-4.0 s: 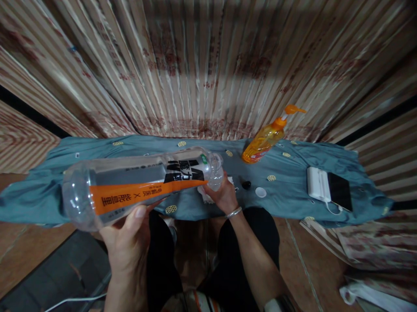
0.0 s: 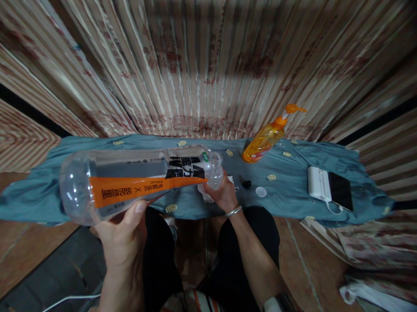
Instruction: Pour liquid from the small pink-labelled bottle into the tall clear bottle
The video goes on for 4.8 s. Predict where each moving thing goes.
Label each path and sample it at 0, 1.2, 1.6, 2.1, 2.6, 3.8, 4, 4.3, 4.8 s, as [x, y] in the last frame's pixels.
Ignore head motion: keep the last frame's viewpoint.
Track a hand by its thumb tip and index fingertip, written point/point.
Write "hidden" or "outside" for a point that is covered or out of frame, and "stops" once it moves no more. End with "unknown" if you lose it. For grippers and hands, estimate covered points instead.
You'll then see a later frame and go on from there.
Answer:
left hand: [151, 195]/[109, 164] [152, 196]/[122, 168] [150, 197]/[115, 170] [150, 195]/[124, 174] [148, 195]/[132, 182] [152, 195]/[117, 166] [150, 195]/[123, 171] [149, 194]/[119, 171] [148, 194]/[117, 170]

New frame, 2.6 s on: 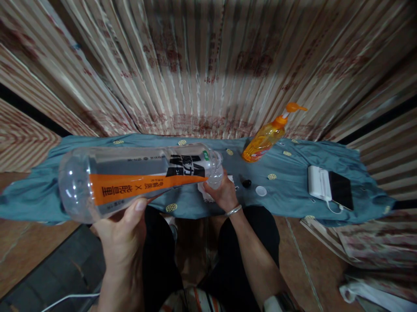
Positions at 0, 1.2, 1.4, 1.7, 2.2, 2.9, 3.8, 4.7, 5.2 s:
left hand: [148, 194]/[132, 181] [152, 194]/[117, 165] [150, 194]/[123, 170] [149, 193]/[119, 170] [148, 193]/[117, 169] [149, 194]/[111, 162] [148, 193]/[128, 181] [149, 191]/[125, 175] [151, 190]/[126, 181]

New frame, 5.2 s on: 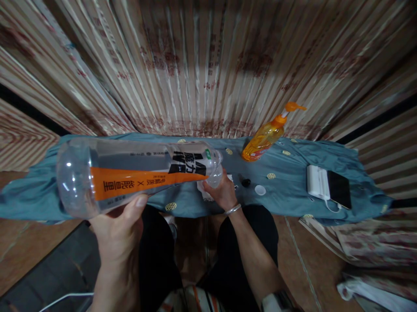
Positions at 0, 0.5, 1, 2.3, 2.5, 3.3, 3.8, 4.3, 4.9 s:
large clear plastic bottle with orange label: [136, 172] [136, 172] [134, 171] [134, 166] stops
left hand: [150, 189]/[125, 180] [150, 191]/[122, 179] [147, 189]/[125, 175] [148, 183]/[126, 163] [150, 184]/[110, 147] [145, 185]/[108, 151] [147, 183]/[110, 153] [147, 185]/[119, 162] [149, 183]/[126, 173]

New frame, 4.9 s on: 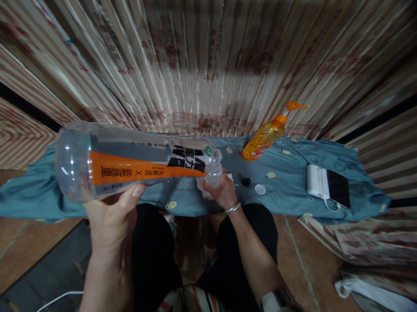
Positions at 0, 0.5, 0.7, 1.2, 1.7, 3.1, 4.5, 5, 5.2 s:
left hand: [149, 180]/[125, 171] [146, 184]/[122, 169] [146, 183]/[118, 162] [145, 181]/[113, 153] [146, 180]/[112, 152] [148, 179]/[109, 151] [147, 185]/[115, 159] [150, 182]/[115, 154] [151, 184]/[115, 155]

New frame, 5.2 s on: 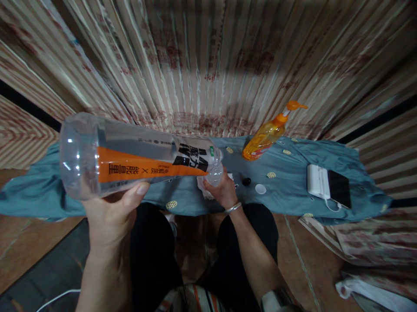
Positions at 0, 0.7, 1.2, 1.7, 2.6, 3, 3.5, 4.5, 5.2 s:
left hand: [152, 183]/[117, 154] [151, 179]/[114, 153] [154, 179]/[115, 149] [154, 179]/[118, 147] [150, 176]/[123, 152] [151, 175]/[126, 154] [152, 176]/[127, 158] [159, 182]/[116, 142] [146, 183]/[134, 185]

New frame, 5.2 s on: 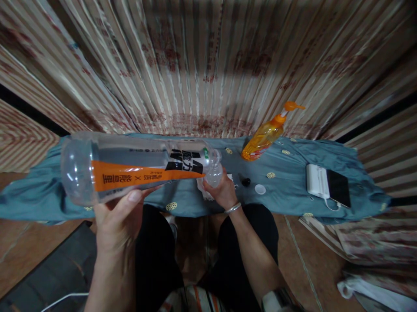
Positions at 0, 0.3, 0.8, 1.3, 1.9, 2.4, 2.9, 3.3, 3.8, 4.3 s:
large clear plastic bottle with orange label: [137, 165] [138, 164] [136, 163] [135, 158] [136, 154] [138, 153] [136, 149] [138, 146] [140, 142] [141, 141]
left hand: [145, 186]/[133, 187] [148, 187]/[134, 189] [161, 183]/[134, 166] [155, 182]/[135, 165] [159, 178]/[137, 162] [155, 178]/[136, 159] [159, 176]/[135, 156] [162, 174]/[139, 157] [165, 175]/[134, 150] [164, 173]/[134, 150]

